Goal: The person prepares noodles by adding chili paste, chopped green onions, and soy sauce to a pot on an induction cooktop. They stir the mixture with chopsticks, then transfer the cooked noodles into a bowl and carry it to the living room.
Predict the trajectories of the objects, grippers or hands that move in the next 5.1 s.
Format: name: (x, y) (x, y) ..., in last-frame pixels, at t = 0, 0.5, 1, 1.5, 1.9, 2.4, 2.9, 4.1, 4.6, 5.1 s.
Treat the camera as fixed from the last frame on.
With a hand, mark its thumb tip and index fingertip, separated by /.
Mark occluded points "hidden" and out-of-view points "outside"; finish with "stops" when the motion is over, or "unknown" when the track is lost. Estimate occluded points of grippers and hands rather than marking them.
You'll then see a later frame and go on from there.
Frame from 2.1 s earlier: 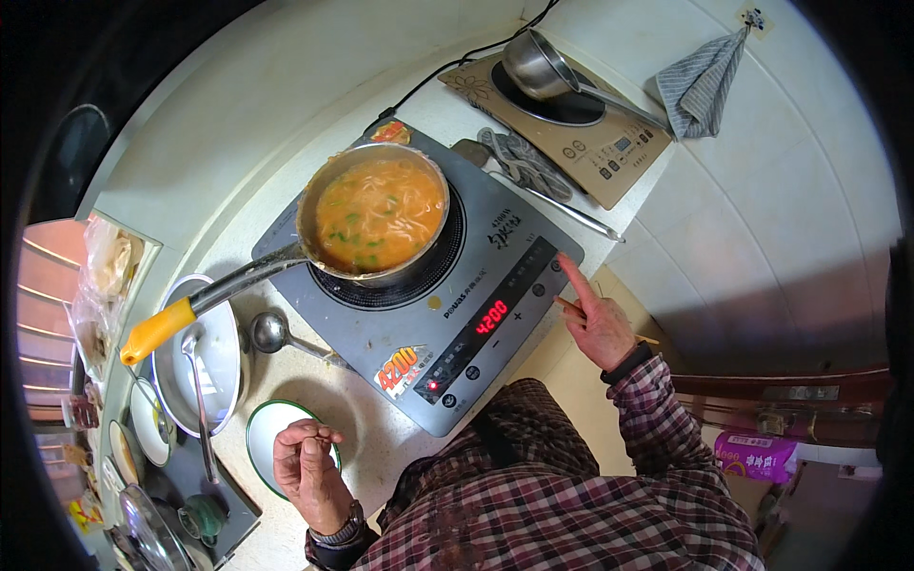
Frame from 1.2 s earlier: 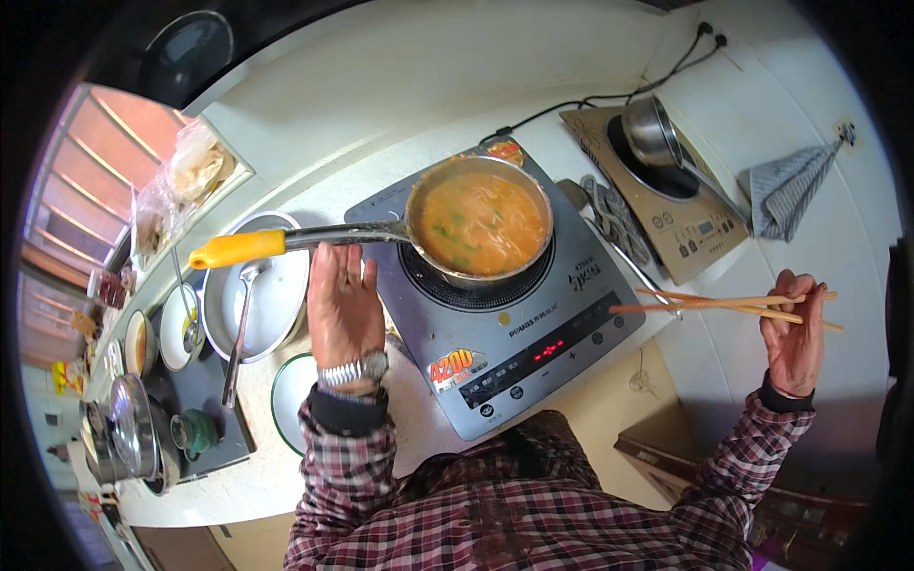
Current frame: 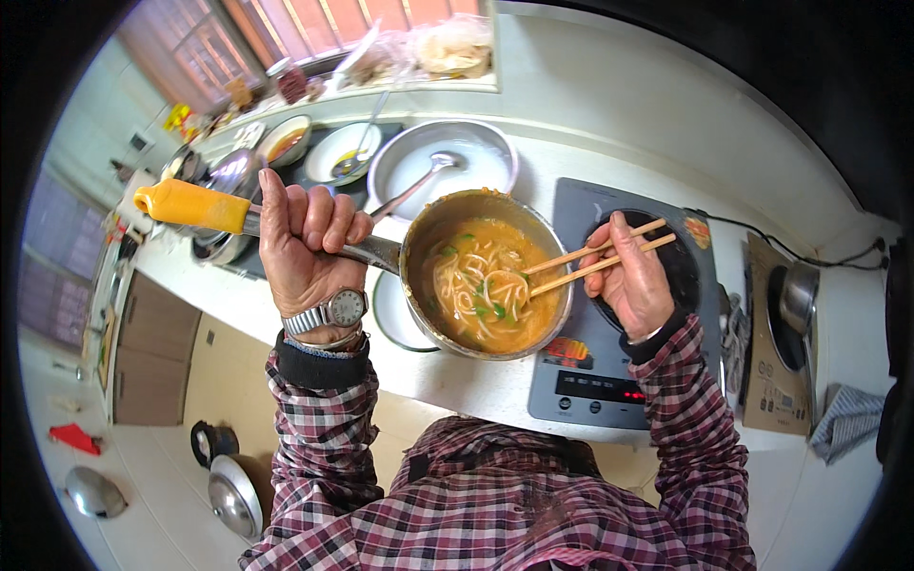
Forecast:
steel saucepan with yellow handle: (486, 276) (344, 318) (328, 314) (323, 315) (318, 315) (317, 312) (326, 312) (347, 321) (426, 330) (418, 324)
pair of wooden chopsticks: (597, 257) (498, 248) (513, 249) (526, 270) (520, 273) (461, 273) (482, 255) (448, 361) (450, 377) (461, 379)
left hand: (257, 173)/(289, 236) (174, 265)/(212, 310) (173, 279)/(210, 318) (176, 291)/(211, 327) (175, 291)/(210, 328) (166, 290)/(205, 328) (169, 295)/(206, 329) (181, 255)/(214, 307) (222, 207)/(240, 277) unknown
right hand: (627, 216)/(599, 241) (539, 207)/(514, 231) (555, 221)/(531, 237) (564, 240)/(543, 258) (527, 242)/(519, 257) (465, 241)/(455, 261) (554, 227)/(529, 242) (442, 369)/(433, 357) (444, 387)/(442, 375) (453, 385)/(452, 373)

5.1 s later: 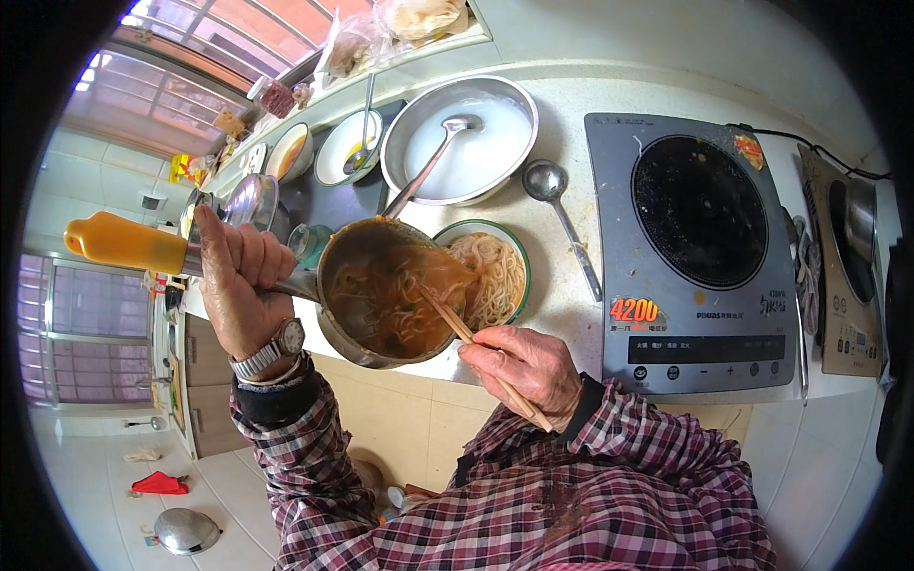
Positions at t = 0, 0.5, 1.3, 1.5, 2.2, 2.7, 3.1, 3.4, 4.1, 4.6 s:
steel saucepan with yellow handle: (367, 296) (370, 292) (349, 284) (348, 280) (545, 159) (703, 158) (700, 154) (688, 154) stops
pair of wooden chopsticks: (486, 358) (497, 344) (546, 268) (477, 299) (719, 218) (795, 281) (794, 463) (763, 415) (569, 290) (572, 311)
right hand: (479, 366)/(471, 352) (490, 357)/(492, 340) (561, 249)/(546, 254) (460, 316)/(458, 297) (807, 231)/(779, 224) (868, 312)/(850, 304) (866, 310)/(854, 344) (791, 267)/(771, 317) (567, 270)/(562, 273) (483, 317)/(507, 292)

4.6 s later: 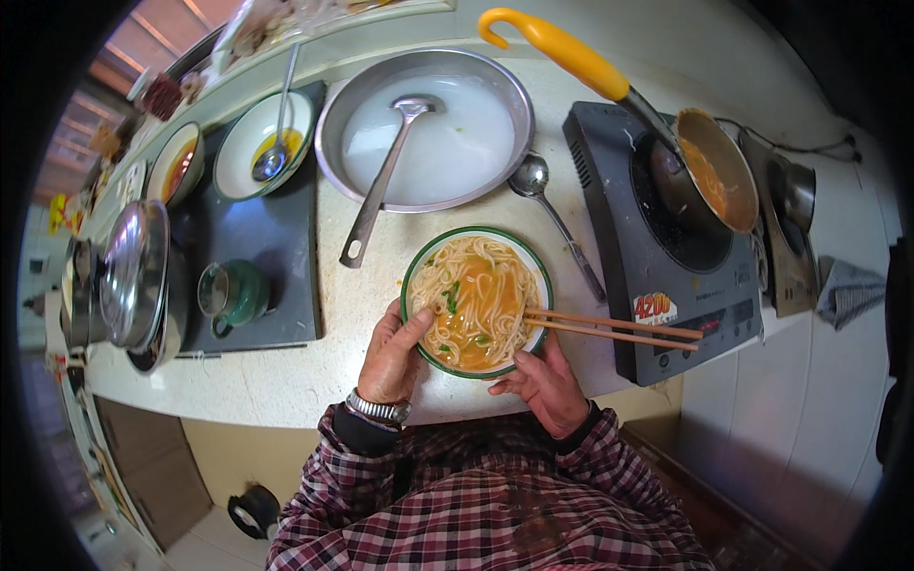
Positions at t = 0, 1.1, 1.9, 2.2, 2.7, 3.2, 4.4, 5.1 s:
pair of wooden chopsticks: (614, 328) (720, 532) outside outside outside outside outside outside
white bowl with green rim: (476, 303) (687, 500) outside outside outside outside outside outside
left hand: (426, 311)/(430, 289) (671, 509)/(670, 471) outside/(694, 568) outside outside outside outside outside
right hand: (523, 352)/(524, 313) (721, 559)/(741, 520) outside outside outside outside outside unknown

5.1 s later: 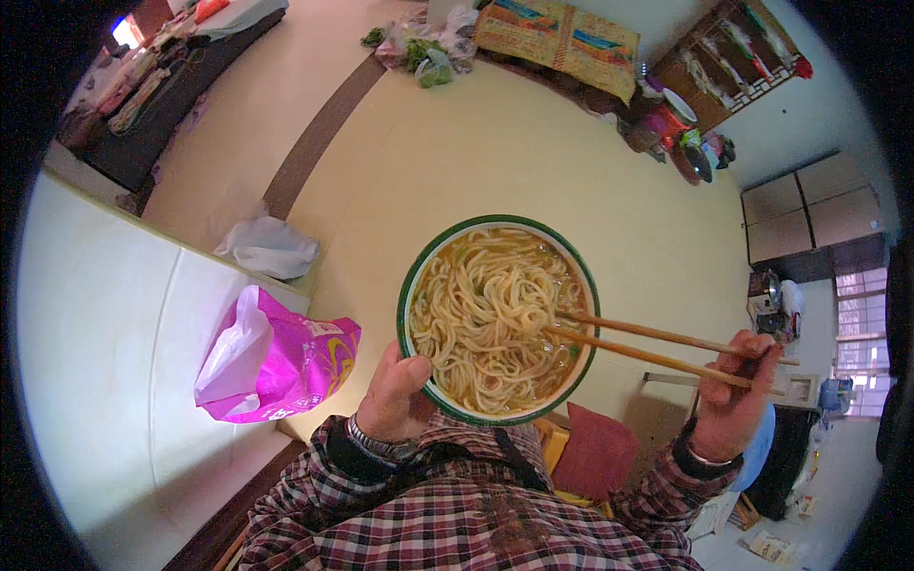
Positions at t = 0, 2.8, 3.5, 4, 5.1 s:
pair of wooden chopsticks: (671, 351) (632, 218) (597, 82) outside (247, 129)
white bowl with green rim: (498, 320) hidden (384, 186) (393, 128) (354, 247)
right hand: (781, 347)/(760, 348) (771, 201)/(736, 221) (683, 52)/(641, 93) outside/(572, 1) (526, 134)/(519, 141)

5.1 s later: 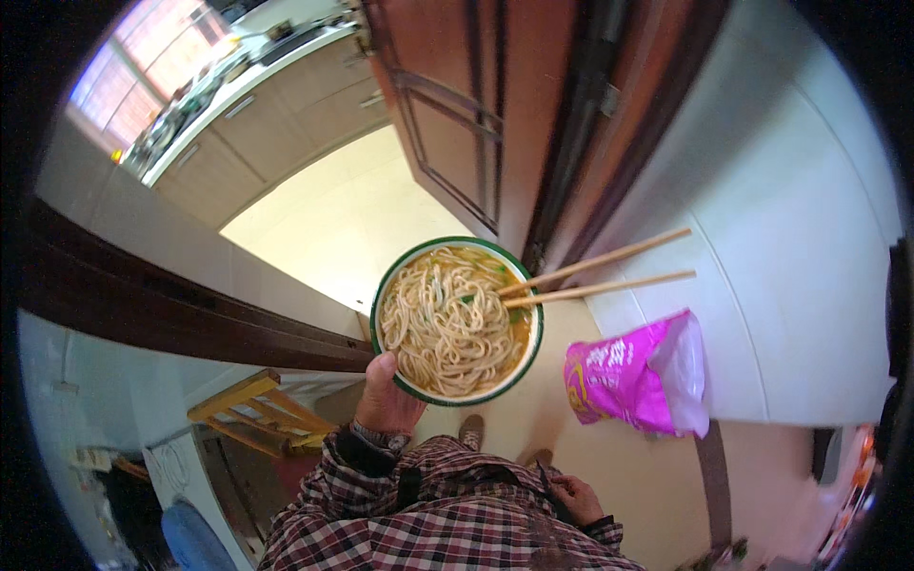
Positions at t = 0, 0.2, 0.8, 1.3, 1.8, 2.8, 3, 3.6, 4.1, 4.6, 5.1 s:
pair of wooden chopsticks: (600, 273) (660, 280) (640, 206) (642, 205) (586, 160) (494, 27) (500, 11) (494, 10) (500, 9) (519, 13) (528, 10)
white bowl with green rim: (456, 321) (511, 309) (529, 261) (521, 241) (500, 226) (446, 46) (454, 28) (454, 17) (455, 12) (468, 10) (478, 9)
white floral ceramic lid: hidden hidden hidden hidden hidden outside outside outside outside outside (576, 22)
left hand: (387, 350)/(426, 313) (435, 321)/(478, 298) (468, 283)/(485, 264) (467, 253)/(484, 234) (468, 259)/(468, 231) (426, 46)/(428, 51) (434, 26)/(436, 33) (438, 11)/(437, 19) (435, 5)/(438, 13) outside/(452, 9) outside/(462, 8)
right hand: (554, 488)/(556, 480) (541, 550)/(546, 542) (588, 516)/(591, 511) (548, 546)/(548, 543) (608, 449)/(613, 447) (552, 72)/(549, 71) (578, 7)/(576, 6) outside outside outside/(592, 0) (579, 29)/(582, 26)

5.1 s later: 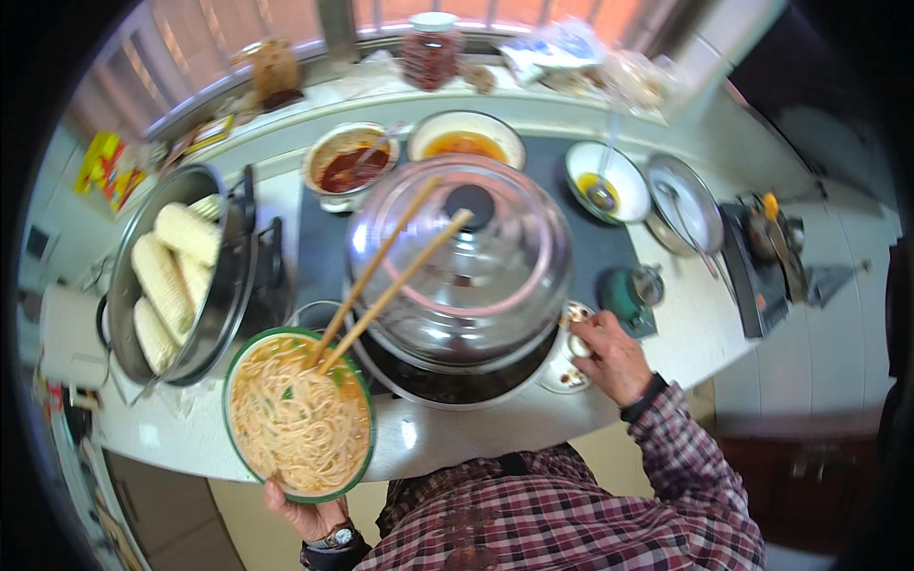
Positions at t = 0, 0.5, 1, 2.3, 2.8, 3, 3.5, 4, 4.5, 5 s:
pair of wooden chopsticks: (386, 283) (408, 286) (410, 292) (417, 247) (373, 204) (355, 214) (365, 203) (408, 221) (349, 233) (366, 257)
white bowl with green rim: (299, 414) (313, 417) (311, 420) (304, 373) (285, 336) (278, 338) (278, 333) (289, 363) (258, 395) (283, 409)
white floral ceramic lid: (570, 348) (572, 375) (572, 375) (572, 375) (572, 375) (572, 375) (572, 375) (572, 375) (572, 375) (583, 386)
small metal spoon: (377, 146) (377, 146) (377, 153) (411, 122) (299, 161) (293, 231) (371, 75) (383, 146) (362, 129) (362, 129)
left hand: (268, 483)/(269, 435) (276, 488)/(279, 438) (267, 490)/(275, 438) (253, 436)/(271, 385) (237, 403)/(268, 347) (231, 404)/(265, 345) (236, 404)/(263, 345) (237, 440)/(256, 382) (226, 466)/(230, 419) (258, 490)/(251, 433)
right hand: (578, 364)/(576, 336) (447, 109)/(450, 99) (398, 133)/(407, 129) (429, 101)/(434, 109) (351, 24)/(368, 33) (325, 145)/(336, 125) outside/(438, 18) (392, 109)/(393, 116) (609, 322)/(600, 287) (606, 373)/(599, 356)

